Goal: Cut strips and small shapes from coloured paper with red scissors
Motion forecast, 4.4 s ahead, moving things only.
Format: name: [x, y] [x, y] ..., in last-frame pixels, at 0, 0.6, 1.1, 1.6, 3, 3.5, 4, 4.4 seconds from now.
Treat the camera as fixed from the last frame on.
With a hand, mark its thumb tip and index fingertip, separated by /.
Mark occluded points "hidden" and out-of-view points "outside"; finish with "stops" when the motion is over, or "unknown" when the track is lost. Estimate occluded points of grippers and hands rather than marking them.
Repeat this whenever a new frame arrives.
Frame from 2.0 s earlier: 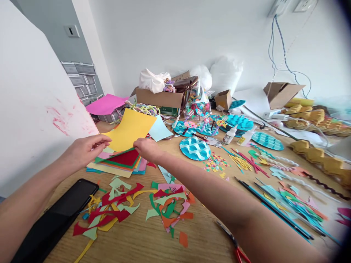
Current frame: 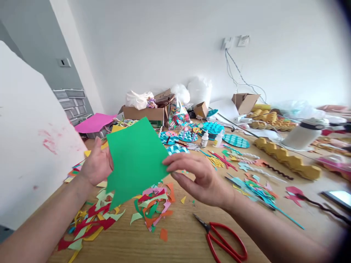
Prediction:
green paper sheet: [136, 161] [171, 147] [170, 142] [176, 143] [181, 153] [160, 138] [160, 131] [171, 139]
red scissors: [218, 236] [218, 236] [211, 234] [257, 199] [223, 160] [217, 169] [212, 178] [227, 166]
left hand: [104, 139]/[127, 141] [157, 142]/[159, 140] [156, 138]/[155, 139] [160, 138]/[163, 137] unknown
right hand: [174, 172]/[166, 173] [222, 206]/[218, 211] [226, 240]/[219, 237] [245, 193]/[248, 197] [214, 157]/[220, 156] [212, 161]/[212, 167] [207, 167]/[204, 178] [217, 164]/[217, 163]

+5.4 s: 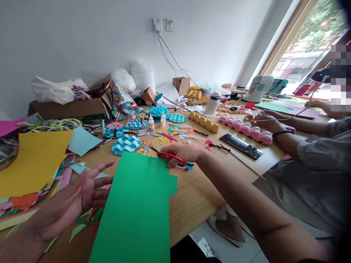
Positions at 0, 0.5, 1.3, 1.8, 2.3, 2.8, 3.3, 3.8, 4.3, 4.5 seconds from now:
green paper sheet: [138, 208] [145, 207] [142, 200] [142, 153] [159, 142] [153, 135] [143, 187] [153, 202] [150, 194] [150, 194]
red scissors: [169, 156] [165, 158] [198, 185] stops
pile of green, pink and orange paper scraps: [90, 219] [90, 219] [90, 219] [90, 219] [101, 195] [92, 193] [91, 196] [91, 200] stops
right hand: [169, 169]/[169, 162] [160, 162]/[159, 158] [198, 182]/[201, 186] [128, 207]/[131, 160] [174, 140]/[168, 138] [172, 140]/[167, 130] [174, 187]/[168, 186] [181, 224]/[172, 221] [171, 215]/[173, 220] [171, 211]/[173, 213]

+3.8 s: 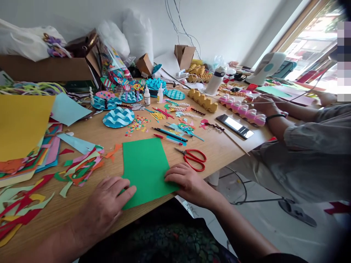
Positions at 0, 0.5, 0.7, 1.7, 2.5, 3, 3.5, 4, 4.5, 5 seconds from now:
green paper sheet: [147, 169] [144, 163] stops
left hand: [120, 195]/[136, 191] [134, 183]/[132, 187] [133, 182]/[129, 186] [130, 178]/[138, 173] [130, 179]/[143, 178] [124, 175]/[132, 172] [104, 204]/[126, 194] [107, 207]/[128, 194] [106, 207]/[127, 195] [119, 204]/[135, 193]
right hand: [171, 187]/[164, 185] [164, 180]/[165, 184] [163, 178]/[165, 179] [161, 172]/[166, 172] [147, 194]/[141, 187] [146, 204]/[139, 188] stops

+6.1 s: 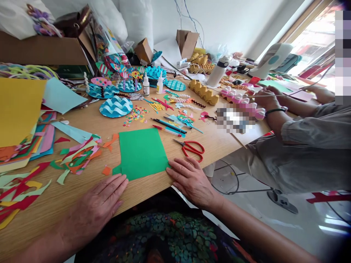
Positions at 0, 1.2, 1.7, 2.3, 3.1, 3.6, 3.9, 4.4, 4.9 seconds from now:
red scissors: [190, 149] [190, 149] [190, 149] [190, 149] [188, 149] [180, 143] [166, 140] [163, 140] [172, 141]
left hand: [120, 199]/[131, 182] [126, 203]/[136, 177] [135, 199]/[141, 177] [118, 198]/[128, 180] [122, 163]/[132, 156] [158, 138]/[160, 133] [170, 140]/[171, 143] [164, 137]/[164, 140] [174, 144]/[176, 146]
right hand: [172, 184]/[165, 171] [169, 189]/[165, 167] [145, 199]/[139, 177] [163, 188]/[158, 173] [191, 151]/[187, 145] [185, 146]/[179, 139] [172, 146]/[166, 141] [172, 150]/[166, 147] [171, 147]/[163, 147]

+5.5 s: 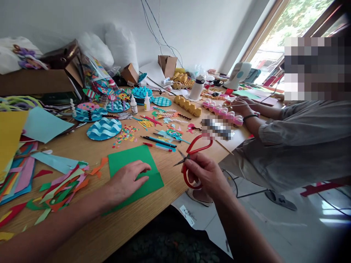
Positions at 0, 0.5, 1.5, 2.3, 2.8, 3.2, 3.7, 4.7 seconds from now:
green paper sheet: [133, 174] [135, 176] [141, 179] [141, 178] [141, 179] [141, 179] [140, 180] [139, 182]
red scissors: [192, 160] [186, 182] [184, 195] [182, 195] [181, 196] [180, 197] [176, 197] [173, 198]
left hand: [151, 178]/[155, 173] [156, 179]/[154, 185] [160, 188]/[168, 184] [155, 197]/[167, 191] unknown
right hand: [183, 162]/[185, 169] [182, 185]/[186, 193] [181, 200]/[185, 208] [178, 201]/[183, 208] [177, 203]/[183, 210] [176, 206]/[181, 212] [173, 206]/[179, 213] [170, 207]/[175, 212]

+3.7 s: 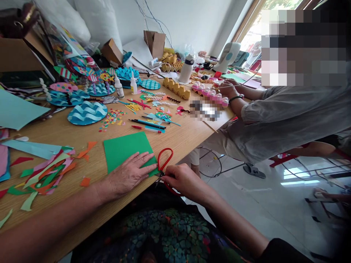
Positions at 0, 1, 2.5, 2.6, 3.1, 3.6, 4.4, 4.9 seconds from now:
red scissors: [165, 170] [163, 171] [158, 173] [158, 174] [156, 175] [155, 176] [155, 176] [152, 176]
left hand: [147, 173]/[157, 167] [140, 175]/[152, 170] [139, 173]/[148, 169] [139, 173]/[148, 169] [139, 174]/[148, 164] [138, 173]/[149, 166] [129, 175]/[144, 173] [130, 176]/[145, 171]
right hand: [163, 179]/[168, 183] [160, 179]/[165, 183] [155, 183]/[160, 186] [155, 184]/[160, 187] [153, 185]/[159, 188] [153, 187]/[158, 190] [153, 187]/[158, 190] [150, 188]/[154, 190]

